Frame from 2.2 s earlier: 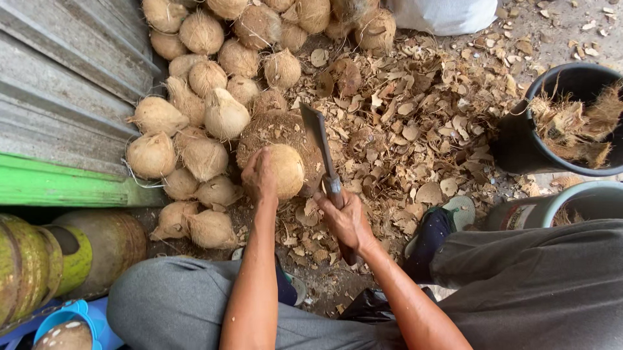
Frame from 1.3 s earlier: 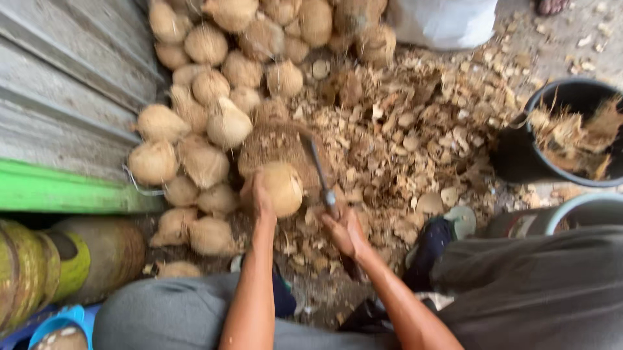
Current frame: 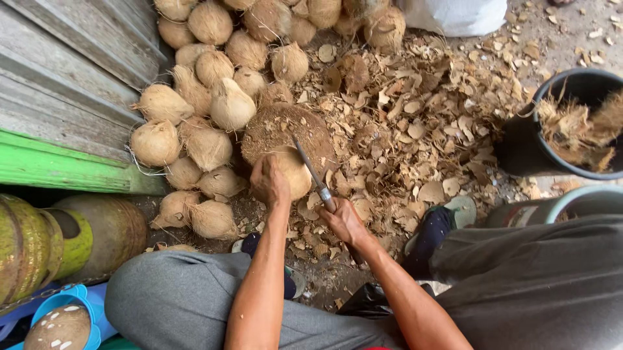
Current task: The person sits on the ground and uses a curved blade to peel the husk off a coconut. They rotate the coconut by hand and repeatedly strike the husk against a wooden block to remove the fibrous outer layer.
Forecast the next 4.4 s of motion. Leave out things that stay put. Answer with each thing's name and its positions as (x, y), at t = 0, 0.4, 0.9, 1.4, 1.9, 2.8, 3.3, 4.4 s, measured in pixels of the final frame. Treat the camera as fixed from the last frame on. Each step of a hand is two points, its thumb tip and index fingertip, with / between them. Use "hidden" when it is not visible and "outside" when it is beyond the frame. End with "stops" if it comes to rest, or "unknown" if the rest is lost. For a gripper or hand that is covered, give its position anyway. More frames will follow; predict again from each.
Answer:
round tan coconut: (288, 174) (285, 179) (287, 170) (280, 188) (282, 176) (288, 177) (286, 178) (281, 191)
machete with dark wooden handle: (324, 193) (326, 196) (323, 189) (331, 192) (338, 172) (329, 194) (335, 187) (323, 206)
left hand: (263, 158)/(273, 160) (265, 162)/(275, 169) (271, 154)/(273, 154) (264, 158)/(275, 162) (261, 159)/(269, 172) (282, 160)/(269, 148) (271, 151)/(277, 165) (271, 161)/(262, 161)
right hand: (318, 209)/(331, 217) (321, 216)/(334, 223) (319, 206)/(326, 213) (327, 204)/(327, 197) (322, 199)/(325, 211) (323, 214)/(328, 221) (322, 205)/(322, 214) (314, 210)/(320, 207)

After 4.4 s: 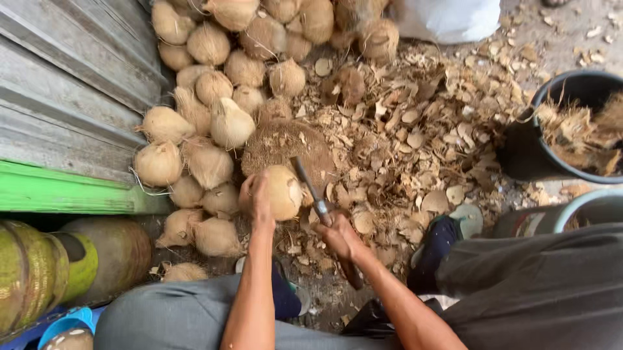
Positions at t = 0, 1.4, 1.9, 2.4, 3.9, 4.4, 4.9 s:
round tan coconut: (277, 192) (284, 177) (279, 179) (284, 175) (278, 176) stops
machete with dark wooden handle: (320, 206) (332, 191) (317, 198) (334, 186) (319, 194) (324, 203) (323, 198)
left hand: (266, 163)/(257, 163) (265, 157)/(265, 158) (263, 156)/(267, 161) (269, 163)/(261, 167) (263, 155)/(267, 163) (263, 163)/(248, 154) (267, 155)/(260, 160)
right hand: (311, 211)/(317, 207) (323, 207)/(327, 214) (312, 213)/(318, 224) (324, 210)/(329, 214) (313, 208)/(318, 218) (315, 222)/(327, 224) (310, 210)/(324, 222)

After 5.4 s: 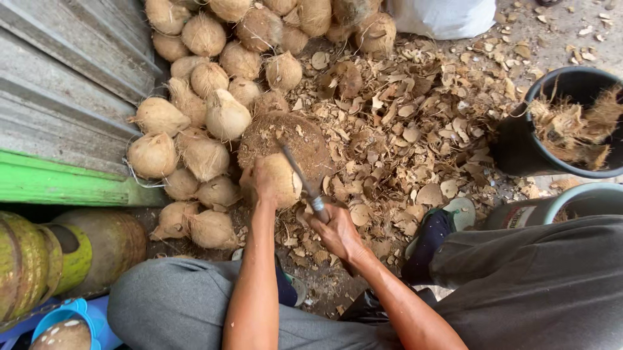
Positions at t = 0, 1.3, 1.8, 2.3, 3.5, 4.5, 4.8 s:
machete with dark wooden handle: (316, 203) (321, 191) (325, 203) (337, 186) (315, 199) (324, 188) (343, 180)
left hand: (257, 154)/(260, 159) (264, 158)/(253, 175) (262, 154)/(256, 161) (262, 158)/(267, 167) (256, 155)/(263, 163) (274, 158)/(268, 156) (271, 152)/(270, 157)
right hand: (310, 212)/(311, 214) (315, 209)/(315, 218) (315, 213)/(319, 214) (316, 206)/(323, 218) (306, 217)/(323, 224) (316, 209)/(327, 215) (333, 204)/(339, 212)

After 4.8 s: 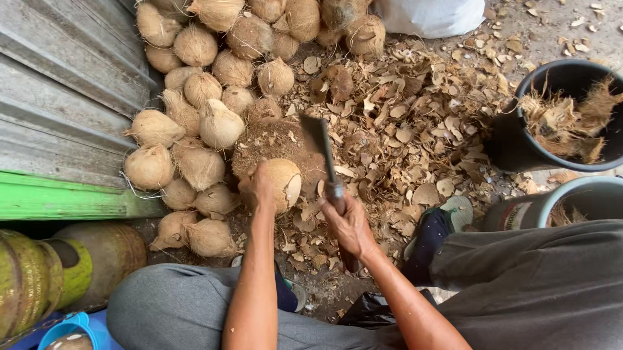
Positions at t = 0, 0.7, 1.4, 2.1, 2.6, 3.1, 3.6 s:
machete with dark wooden handle: (332, 185) (318, 196) (325, 204) (313, 201) (315, 195) (316, 201) (326, 189)
right hand: (324, 209)/(330, 216) (311, 207)/(313, 215) (315, 213)/(319, 220) (304, 214)/(314, 223) (309, 215)/(314, 222) (312, 214)/(312, 217) (316, 204)/(322, 214)

